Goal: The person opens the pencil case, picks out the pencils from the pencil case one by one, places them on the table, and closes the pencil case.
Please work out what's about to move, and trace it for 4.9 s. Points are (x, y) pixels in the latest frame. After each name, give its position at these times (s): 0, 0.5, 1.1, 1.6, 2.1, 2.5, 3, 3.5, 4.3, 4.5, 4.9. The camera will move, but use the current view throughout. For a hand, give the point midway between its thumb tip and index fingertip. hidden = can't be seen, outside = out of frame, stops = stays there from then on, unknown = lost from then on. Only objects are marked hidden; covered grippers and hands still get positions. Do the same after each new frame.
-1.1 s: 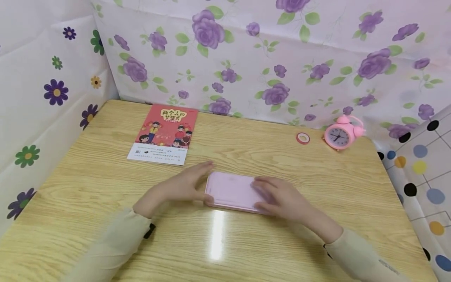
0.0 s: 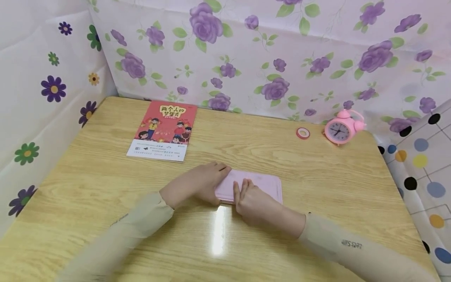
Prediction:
pink pencil case: (247, 188) (246, 189) (246, 189) (244, 188) (244, 186) (243, 181) (244, 174) stops
left hand: (223, 183) (223, 183) (224, 183) (222, 181) (216, 172) (214, 179) stops
right hand: (235, 192) (239, 196) (256, 190) (259, 182) (260, 177) (266, 163) (268, 149) (264, 150) (249, 185) (245, 186) (244, 186)

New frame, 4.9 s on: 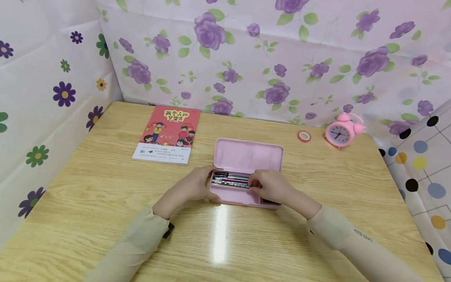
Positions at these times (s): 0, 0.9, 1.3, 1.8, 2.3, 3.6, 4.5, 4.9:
black striped pencil: (244, 185) (281, 186) (300, 194) (300, 197) (302, 200) stops
green striped pencil: hidden (247, 185) (247, 185) (247, 185) (247, 185) (253, 181) (279, 182) (307, 189)
right hand: (246, 187) (283, 190) (301, 199) (298, 200) (291, 191) (255, 183) (276, 183) (304, 191)

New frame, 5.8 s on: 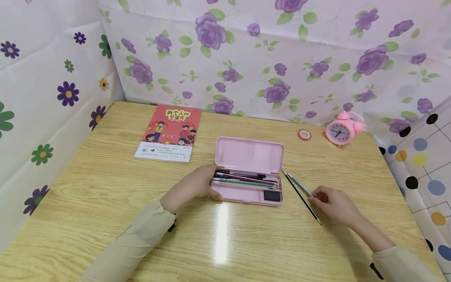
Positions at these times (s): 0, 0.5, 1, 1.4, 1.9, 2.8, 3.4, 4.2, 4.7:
red striped pencil: (247, 179) (247, 179) (247, 179) (246, 179) (247, 179) (301, 173) (313, 190) (312, 198) (312, 198)
right hand: (306, 197) (304, 186) (271, 179) (255, 181) (253, 182) (305, 179) (315, 197) (309, 193) (274, 182)

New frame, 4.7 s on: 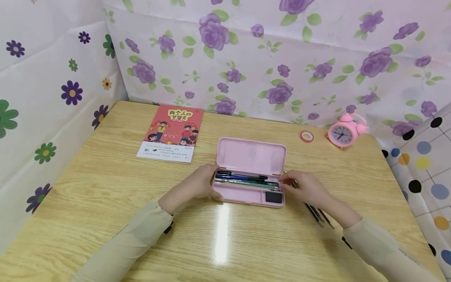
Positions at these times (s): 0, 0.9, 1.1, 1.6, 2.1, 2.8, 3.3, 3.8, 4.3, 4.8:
teal striped pencil: (249, 184) (247, 183) (248, 184) (288, 185) (326, 193) (321, 199) (325, 201) stops
right hand: (276, 183) (255, 188) (256, 187) (294, 191) (328, 202) (321, 207) (309, 190) (269, 183) (249, 187) (249, 188)

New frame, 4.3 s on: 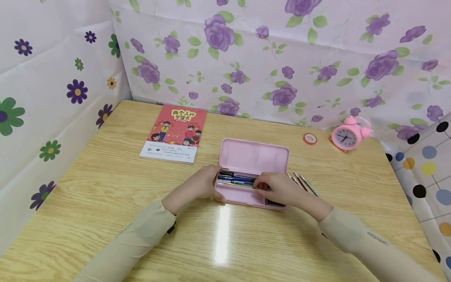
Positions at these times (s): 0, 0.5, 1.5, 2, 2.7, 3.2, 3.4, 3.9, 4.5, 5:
pale yellow pencil: (248, 188) (248, 188) (301, 186) (330, 191) (328, 201) stops
right hand: (251, 189) (252, 190) (299, 191) (329, 198) (326, 205) (322, 196) (313, 191) (282, 186) (262, 189) (262, 189)

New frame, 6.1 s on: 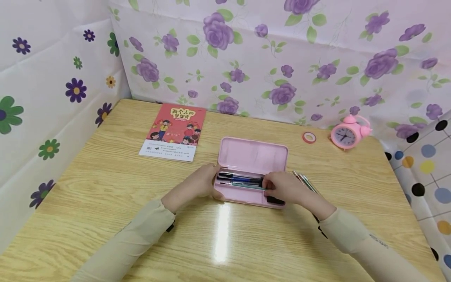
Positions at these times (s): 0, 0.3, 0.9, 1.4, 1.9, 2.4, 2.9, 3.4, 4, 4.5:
blue-green striped pencil: (254, 187) (260, 188) (287, 179) (332, 190) (345, 203) (334, 203) (336, 209) stops
right hand: (261, 190) (261, 191) (288, 184) (329, 196) (340, 209) (331, 211) (329, 206) (301, 190) (261, 188) (255, 189)

